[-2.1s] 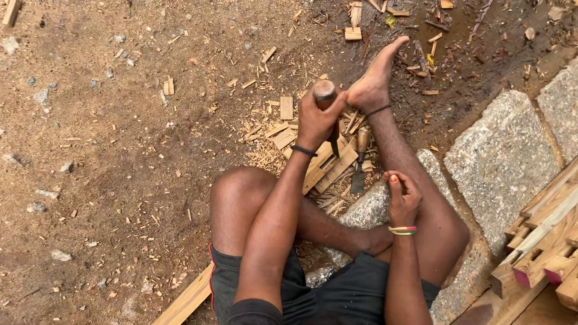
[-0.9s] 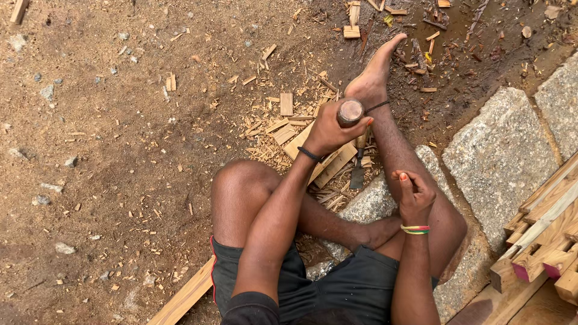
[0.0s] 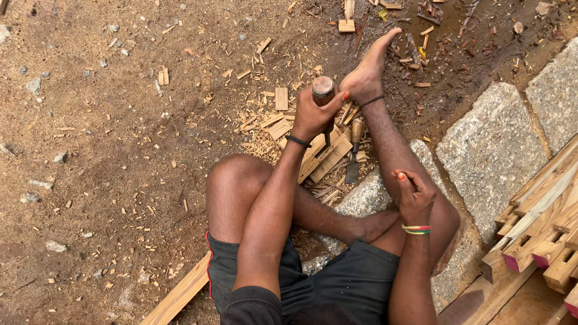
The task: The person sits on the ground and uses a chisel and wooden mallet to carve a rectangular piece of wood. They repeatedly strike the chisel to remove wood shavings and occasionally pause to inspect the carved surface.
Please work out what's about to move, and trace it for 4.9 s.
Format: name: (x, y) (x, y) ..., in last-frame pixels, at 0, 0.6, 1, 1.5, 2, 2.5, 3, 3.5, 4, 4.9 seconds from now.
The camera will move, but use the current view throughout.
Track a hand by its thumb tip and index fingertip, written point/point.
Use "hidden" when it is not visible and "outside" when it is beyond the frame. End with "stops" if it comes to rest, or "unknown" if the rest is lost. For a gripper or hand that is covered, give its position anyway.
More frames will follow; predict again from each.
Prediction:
long chisel with round wooden handle and green band: (325, 104) (363, 136) (360, 146) (355, 145) (358, 143) (361, 141) (364, 139) hidden hidden (367, 136)
left hand: (348, 98)/(340, 101) (377, 149)/(368, 133) (373, 159)/(366, 139) (377, 155)/(368, 139) (366, 155)/(361, 138) (373, 155)/(369, 139) (379, 152)/(378, 128) (375, 150)/(374, 131) (378, 144)/(376, 114) (373, 157)/(370, 142)
right hand: (401, 174)/(398, 171) (452, 134)/(409, 104) (377, 121)/(371, 121) (354, 113)/(359, 127) (334, 119)/(340, 126) (332, 112)/(347, 121) (368, 132)/(360, 117) (332, 122)/(339, 115) (324, 104)/(356, 108) (359, 104)/(354, 112)

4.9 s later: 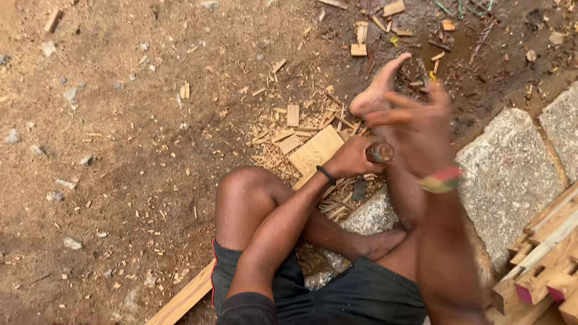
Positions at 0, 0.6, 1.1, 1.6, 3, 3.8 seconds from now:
long chisel with round wooden handle and green band: (377, 153) (369, 151) (366, 158) (363, 164) (499, 297) (459, 198)
long wooden beam with mortise slot: (191, 293) (191, 293) (191, 293) (191, 293) (170, 318) (298, 146)
left hand: (384, 174)/(381, 159) (383, 166)/(387, 139) (384, 171)/(384, 149) (374, 174)/(376, 158) (208, 273)/(202, 257) (391, 205)/(389, 196)
right hand: (367, 123)/(363, 130) (379, 139)/(364, 134) (364, 143)/(357, 143) (372, 171)/(364, 146) (468, 291)/(452, 293) (390, 2)/outside

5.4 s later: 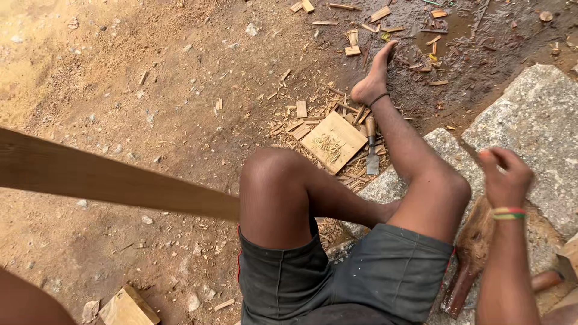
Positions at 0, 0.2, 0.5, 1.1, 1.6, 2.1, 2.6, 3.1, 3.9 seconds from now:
long wooden beam with mortise slot: hidden (155, 176) (201, 232) (200, 257) (210, 263) (212, 240) (208, 236) (204, 234) (192, 253)
right hand: (483, 156)/(485, 155) (335, 164)/(343, 122) (326, 164)/(323, 130) (338, 173)/(332, 149) (336, 153)/(333, 152) (311, 134)/(306, 128) (318, 149)/(307, 116) (314, 142)/(314, 130) (303, 157)/(298, 153)

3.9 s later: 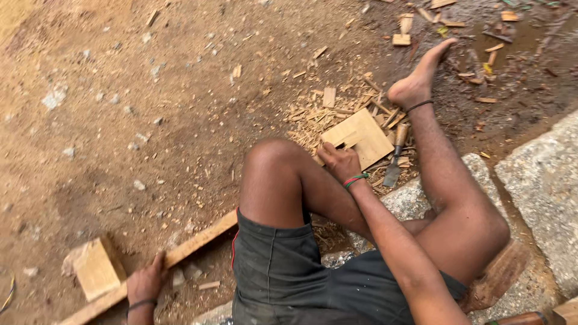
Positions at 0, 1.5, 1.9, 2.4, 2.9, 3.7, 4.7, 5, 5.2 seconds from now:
long chisel with round wooden handle and green band: (519, 320) (519, 320) (519, 320) outside outside (359, 109) (350, 124) (352, 123) (345, 119)
long wooden beam with mortise slot: (194, 244) (212, 260) (219, 245) (343, 162) stops
wooden mallet: (495, 277) (495, 277) (495, 277) (495, 277) (495, 277) (495, 277) (546, 260) (566, 254) outside
left hand: (175, 268)/(168, 251) (198, 281)/(189, 263) (222, 260)/(211, 233) (375, 232)/(369, 221) (338, 159)/(337, 144) (382, 112)/(373, 106) (374, 133)/(363, 125) (375, 131)/(367, 124) (369, 127)/(361, 125)
right hand: (329, 159)/(325, 154) (344, 174)/(347, 153) (457, 187)/(460, 177) outside outside (424, 113)/(442, 111) unknown

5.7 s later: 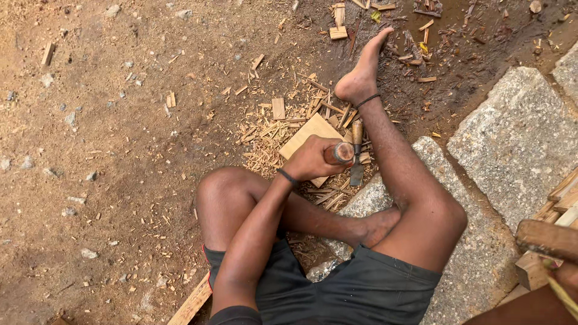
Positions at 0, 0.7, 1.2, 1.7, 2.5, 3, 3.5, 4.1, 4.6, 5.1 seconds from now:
long chisel with round wooden handle and green band: (337, 154) (332, 164) (333, 161) (311, 152) (302, 142) (305, 145) (326, 166) (343, 168) (335, 170) (328, 171)
wooden mallet: (555, 241) (505, 173) (535, 214) (471, 164) (401, 200) (400, 200) (431, 204) (537, 230) (397, 171) outside
left hand: (349, 167)/(345, 156) (347, 175)/(340, 163) (347, 173)/(345, 159) (329, 155)/(318, 151) (321, 153)/(311, 146) (325, 159)/(313, 149) (345, 180)/(335, 167) (358, 180)/(350, 166) (360, 182)/(359, 157) (347, 179)/(344, 168)
right hand: (372, 38)/(385, 34) (433, 223)/(451, 222) (539, 212)/(550, 210) (413, 215)/(431, 211) (367, 233)/(367, 230) (369, 232)/(369, 230) (383, 251)/(383, 248) (443, 253)/(462, 253) (419, 223)/(446, 215) (507, 226)/(526, 231)

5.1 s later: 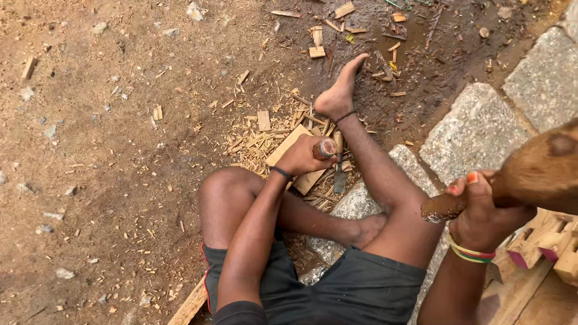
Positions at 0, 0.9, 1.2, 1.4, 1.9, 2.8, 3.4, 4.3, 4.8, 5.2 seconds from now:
long chisel with round wooden handle and green band: (322, 150) (319, 157) (318, 159) (318, 158) (317, 156) (305, 183) (314, 112) (325, 136) (335, 135) (334, 136)
wooden mallet: (533, 176) (361, 162) (450, 145) (354, 165) (371, 156) (448, 241) (450, 235) (454, 234) (458, 232) (449, 233)
left hand: (337, 164)/(333, 156) (334, 165)/(330, 151) (329, 169)/(323, 162) (328, 168)/(325, 150) (327, 167)/(321, 161) (325, 191)/(319, 167) (338, 122)/(317, 94) (343, 149)/(337, 140) (350, 146)/(344, 137) (352, 142)/(343, 131)
right hand: (467, 178)/(480, 179) (387, 198)/(409, 177) (397, 198)/(412, 192) (378, 202)/(398, 189) (378, 198)/(403, 188) (415, 262)/(411, 263) (418, 256)/(415, 258) (422, 255)/(420, 259) (422, 254)/(419, 258) (414, 253)/(412, 258)

